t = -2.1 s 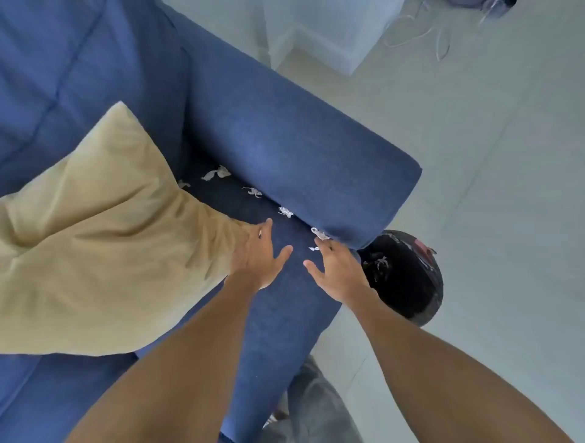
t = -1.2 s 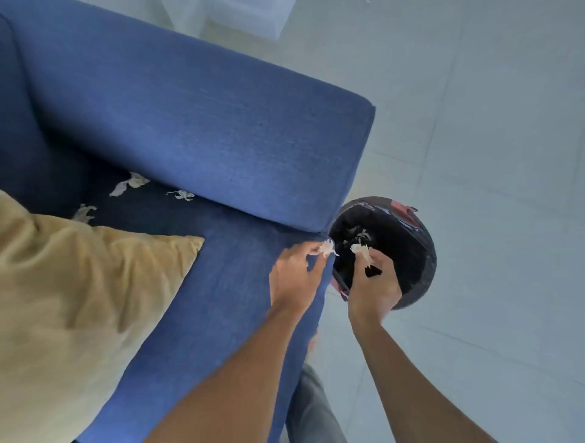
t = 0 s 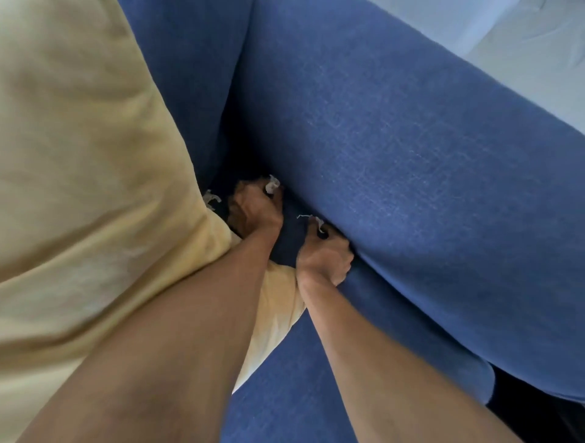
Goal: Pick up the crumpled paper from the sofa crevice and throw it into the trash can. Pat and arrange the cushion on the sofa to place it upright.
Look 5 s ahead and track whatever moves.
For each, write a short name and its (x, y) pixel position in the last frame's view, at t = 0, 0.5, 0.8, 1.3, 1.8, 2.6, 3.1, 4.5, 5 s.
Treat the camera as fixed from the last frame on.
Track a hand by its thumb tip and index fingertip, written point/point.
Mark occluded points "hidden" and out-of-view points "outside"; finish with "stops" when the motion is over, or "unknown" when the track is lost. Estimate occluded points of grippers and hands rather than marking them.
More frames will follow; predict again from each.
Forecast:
yellow cushion: (96, 201) (96, 201) (96, 201) (96, 201) (141, 273) outside outside stops
crumpled white paper: (317, 223) (491, 370) outside hidden hidden hidden hidden hidden hidden
crumpled white paper: (271, 185) (413, 313) outside hidden hidden hidden hidden hidden hidden
crumpled white paper: (211, 198) (211, 198) (211, 198) (211, 198) (211, 198) (211, 198) (211, 198) (209, 210) (422, 365)
crumpled white paper: hidden hidden hidden hidden hidden (127, 269) (127, 269) hidden (364, 359)
left hand: (279, 187)/(269, 185) (421, 316)/(414, 309) outside/(529, 393) outside outside unknown
right hand: (315, 217)/(319, 228) (485, 371)/(487, 373) outside outside/(409, 421) (102, 224)/(131, 235) unknown

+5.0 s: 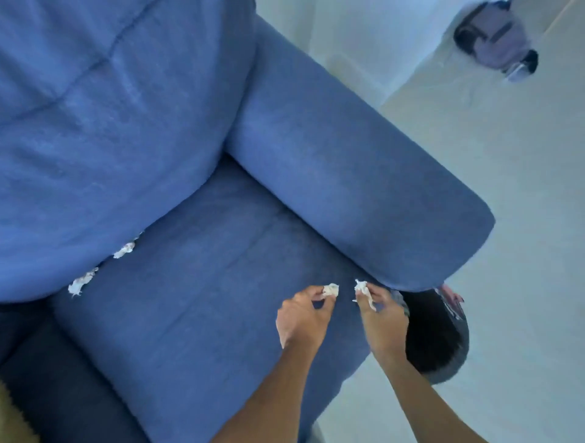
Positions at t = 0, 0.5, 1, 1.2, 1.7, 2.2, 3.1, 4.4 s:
yellow cushion: (11, 422) (11, 422) (11, 422) (11, 422) (11, 422) (11, 422) hidden outside
crumpled white paper: (364, 292) (467, 371) hidden hidden hidden hidden hidden hidden
crumpled white paper: (330, 290) (454, 352) hidden hidden hidden hidden hidden hidden
crumpled white paper: (125, 248) (125, 248) (125, 248) (125, 248) (137, 246) (214, 261) hidden hidden
crumpled white paper: (82, 281) (82, 281) (82, 281) (82, 281) (97, 272) (168, 280) hidden hidden
left hand: (333, 288)/(327, 287) (449, 356)/(424, 321) (171, 338)/(146, 318) (100, 336)/(66, 328) (102, 264)/(99, 277) (175, 274)/(176, 284) (479, 345)/(452, 332) outside
right hand: (361, 291)/(360, 287) (513, 394)/(513, 384) (255, 320)/(265, 301) (153, 302)/(182, 263) (126, 250)/(146, 242) (218, 260)/(219, 260) (516, 356)/(500, 353) outside

